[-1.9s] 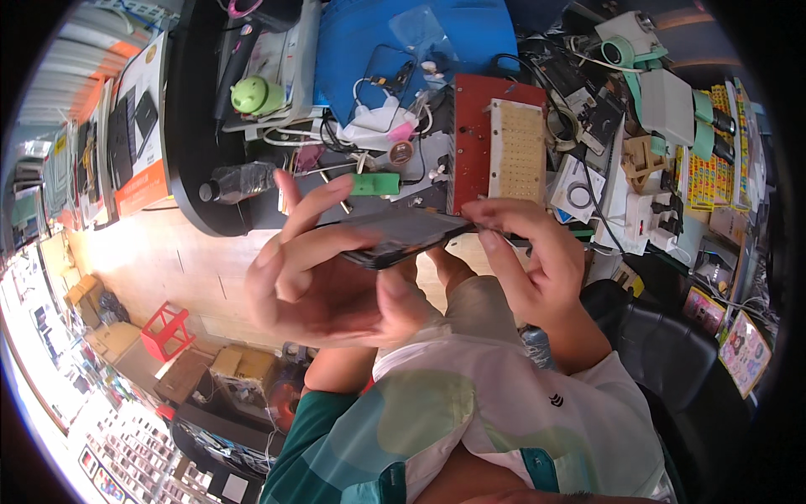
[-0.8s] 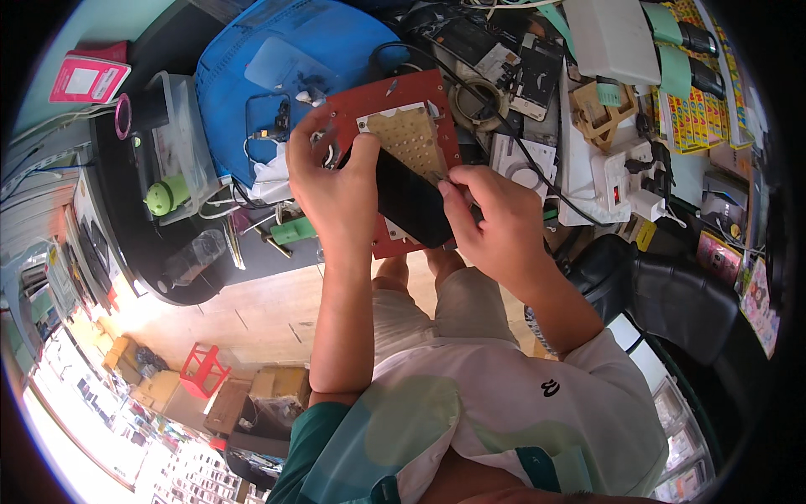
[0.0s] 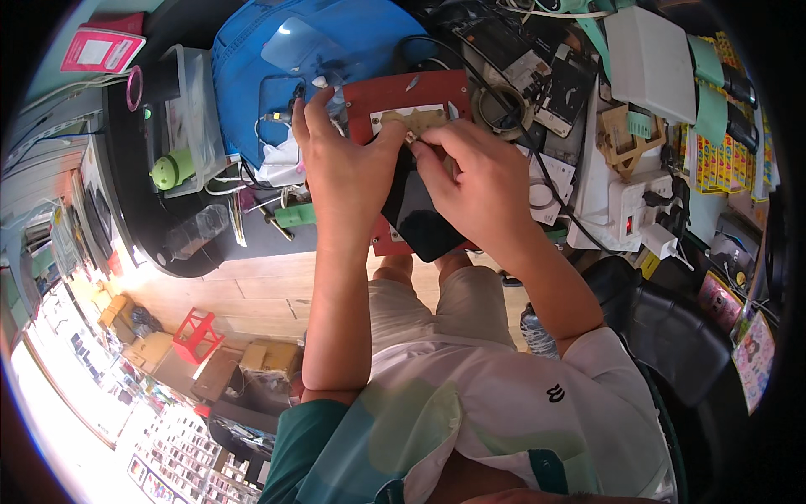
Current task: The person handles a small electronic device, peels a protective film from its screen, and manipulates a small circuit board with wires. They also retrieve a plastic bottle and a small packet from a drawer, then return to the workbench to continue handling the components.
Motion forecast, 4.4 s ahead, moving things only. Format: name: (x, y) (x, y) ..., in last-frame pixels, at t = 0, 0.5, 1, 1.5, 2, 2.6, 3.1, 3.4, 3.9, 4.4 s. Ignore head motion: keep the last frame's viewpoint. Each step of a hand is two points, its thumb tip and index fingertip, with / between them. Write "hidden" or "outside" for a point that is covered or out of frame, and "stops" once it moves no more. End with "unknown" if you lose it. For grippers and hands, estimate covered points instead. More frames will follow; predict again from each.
black phone screen: (419, 205) (417, 207) (416, 207) (428, 209) (432, 207) (416, 187) (398, 200) (398, 200) (398, 200) hidden
left hand: (389, 123)/(327, 93) (390, 124)/(327, 93) (388, 129)/(332, 87) (398, 125)/(349, 79) (407, 119)/(366, 58) (331, 222)/(294, 192) (345, 323)/(347, 324) (338, 333)/(349, 339) (323, 365)/(321, 357) (314, 362)/(321, 361)
right hand: (424, 149)/(436, 153) (421, 149)/(435, 153) (421, 154)/(432, 158) (427, 147)/(439, 154) (433, 143)/(437, 142) (415, 145)/(445, 142) (388, 291)/(408, 296) (402, 320)/(400, 315) (338, 308)/(344, 300) (368, 243)/(374, 245)

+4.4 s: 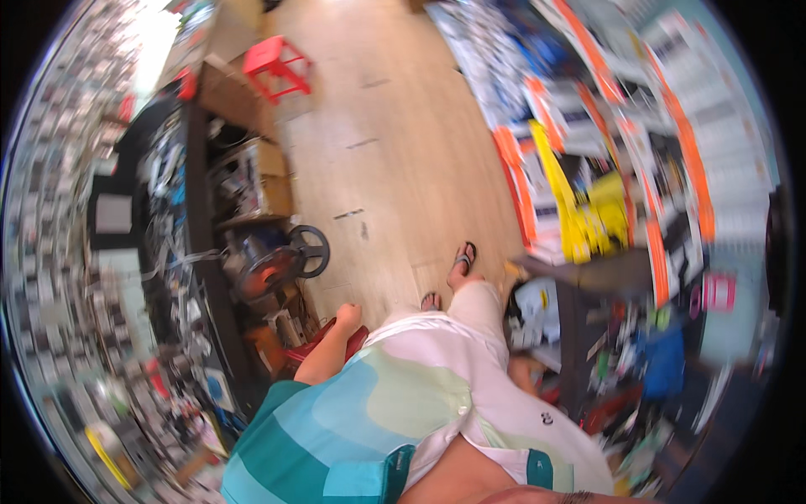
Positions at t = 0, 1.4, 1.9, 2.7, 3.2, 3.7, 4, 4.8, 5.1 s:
left hand: (358, 304)/(359, 312) (287, 80)/(290, 86) (281, 71)/(285, 72) (201, 22)/(202, 24) (205, 17)/(201, 18) (203, 19)/(201, 19) (201, 18)/(200, 18) (200, 18)/(199, 18) (198, 12)/(193, 13)
right hand: (509, 347)/(506, 350) (411, 34)/(416, 39) outside (211, 9)/(212, 9) (208, 9)/(209, 10) (209, 8)/(212, 7) (208, 8)/(209, 8) (200, 7)/(200, 8) (200, 6)/(199, 6)

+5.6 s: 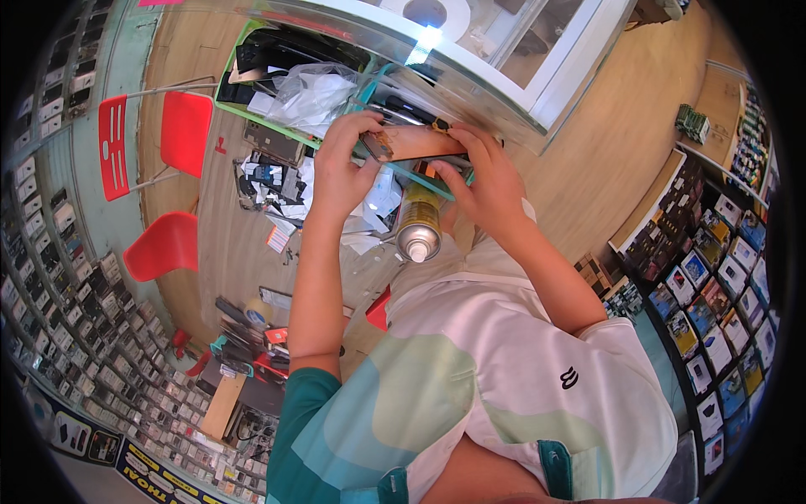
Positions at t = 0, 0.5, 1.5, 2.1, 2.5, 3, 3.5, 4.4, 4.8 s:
copper-backed phone display: (416, 142) (398, 141) (406, 138) hidden hidden hidden hidden hidden hidden
phone part in gray bubble sleeve: hidden hidden hidden hidden hidden (410, 139) (416, 140) (407, 164) (406, 159)
left hand: (377, 153)/(374, 127) (366, 139)/(360, 116) (371, 133)/(368, 107) (371, 138)/(374, 103) (371, 129)/(363, 82) (396, 165)/(385, 153) (396, 162)/(380, 140) (380, 164)/(378, 149) (378, 167)/(378, 148)
right hand: (439, 169)/(453, 133) (428, 175)/(443, 141) (426, 172)/(454, 135) (463, 163)/(458, 147) (461, 154)/(472, 137) (459, 146)/(458, 134) (444, 181)/(447, 164) (433, 196)/(441, 165) (428, 193)/(437, 160)

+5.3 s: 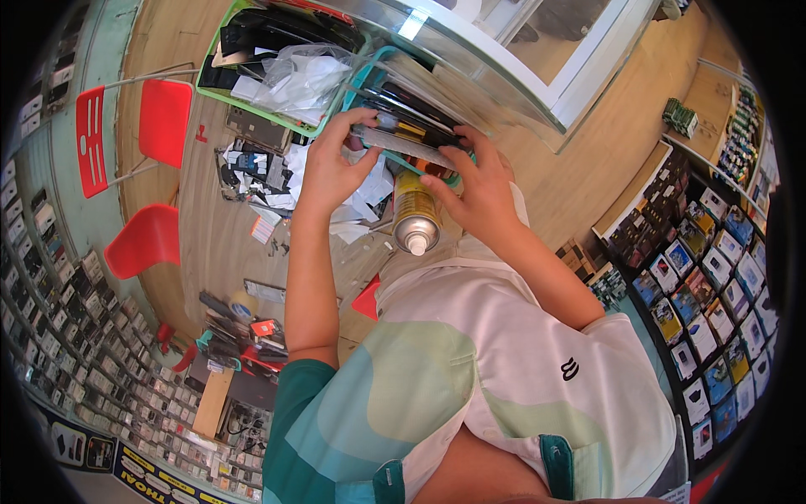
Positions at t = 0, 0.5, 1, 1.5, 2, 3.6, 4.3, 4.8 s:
left hand: (374, 151)/(376, 125) (371, 151)/(379, 129) (378, 149)/(380, 127) (378, 148)/(380, 126) (375, 148)/(377, 126) (413, 333)/(423, 339) (482, 336)/(471, 333) (463, 360)/(456, 358)
right hand: (431, 179)/(448, 148) (425, 186)/(444, 155) (437, 178)/(460, 149) (442, 189)/(464, 158) (445, 193)/(461, 159) (520, 182)/(526, 176) (461, 283)/(465, 269) (444, 327)/(445, 317)

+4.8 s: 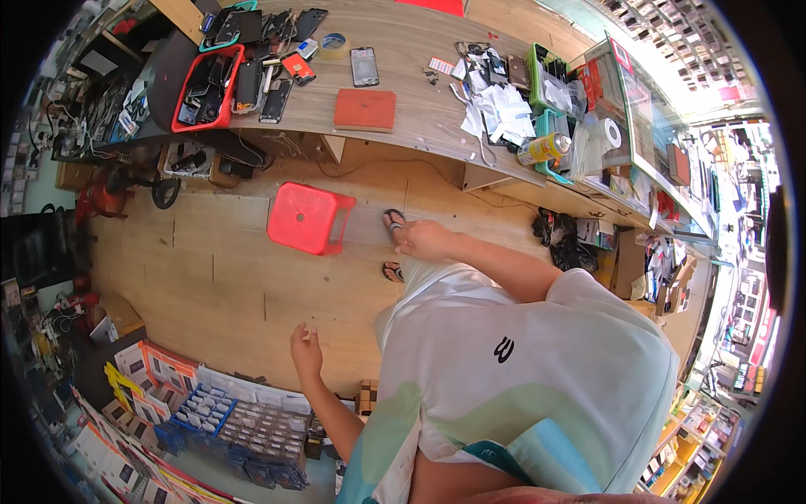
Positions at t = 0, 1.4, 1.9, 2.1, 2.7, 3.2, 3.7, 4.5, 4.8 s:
translucent plastic film sheet: hidden hidden hidden hidden (211, 153) (212, 152) (206, 154) (195, 156) (201, 142)
left hand: (315, 331)/(305, 325) (192, 331)/(192, 330) (177, 305)/(177, 304) (171, 291)/(171, 290) (157, 264)/(158, 263) stops
right hand: (400, 250)/(405, 247) (216, 266)/(225, 261) (204, 212)/(212, 215) (217, 186)/(226, 184) (214, 157)/(218, 155) (213, 149)/(218, 148) (208, 148)/(211, 141) (192, 148)/(198, 143) (200, 137)/(208, 139)

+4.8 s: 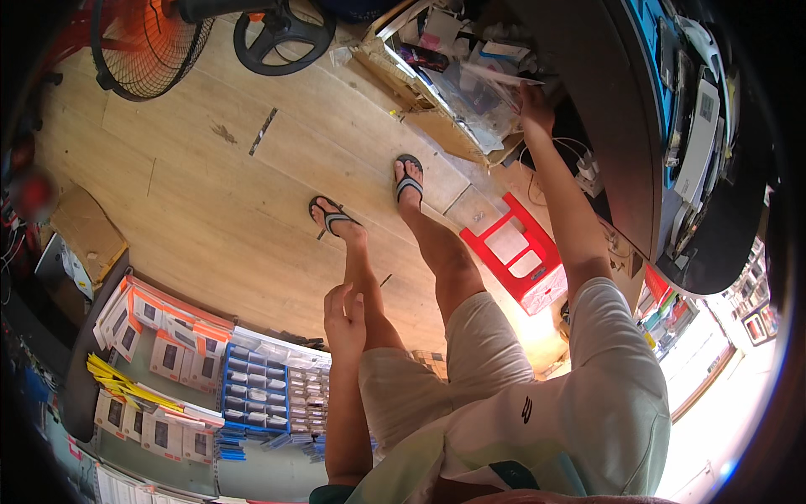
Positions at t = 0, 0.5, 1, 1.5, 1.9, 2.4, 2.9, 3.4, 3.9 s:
flat panel with colorful flame print: hidden hidden (490, 85) (392, 270) (263, 487) hidden hidden hidden hidden
translucent plastic film sheet: (501, 76) (467, 87) hidden hidden hidden hidden hidden hidden hidden
left hand: (359, 297)/(350, 286) (356, 303)/(349, 294) (367, 295)/(359, 285) (386, 303)/(389, 310) (271, 460)/(303, 446) (114, 475)/(125, 467) unknown
right hand: (522, 82)/(516, 86) (476, 107)/(486, 94) (497, 98)/(498, 95) (416, 307)/(418, 302) (302, 492)/(311, 481) (107, 474)/(117, 464) unknown

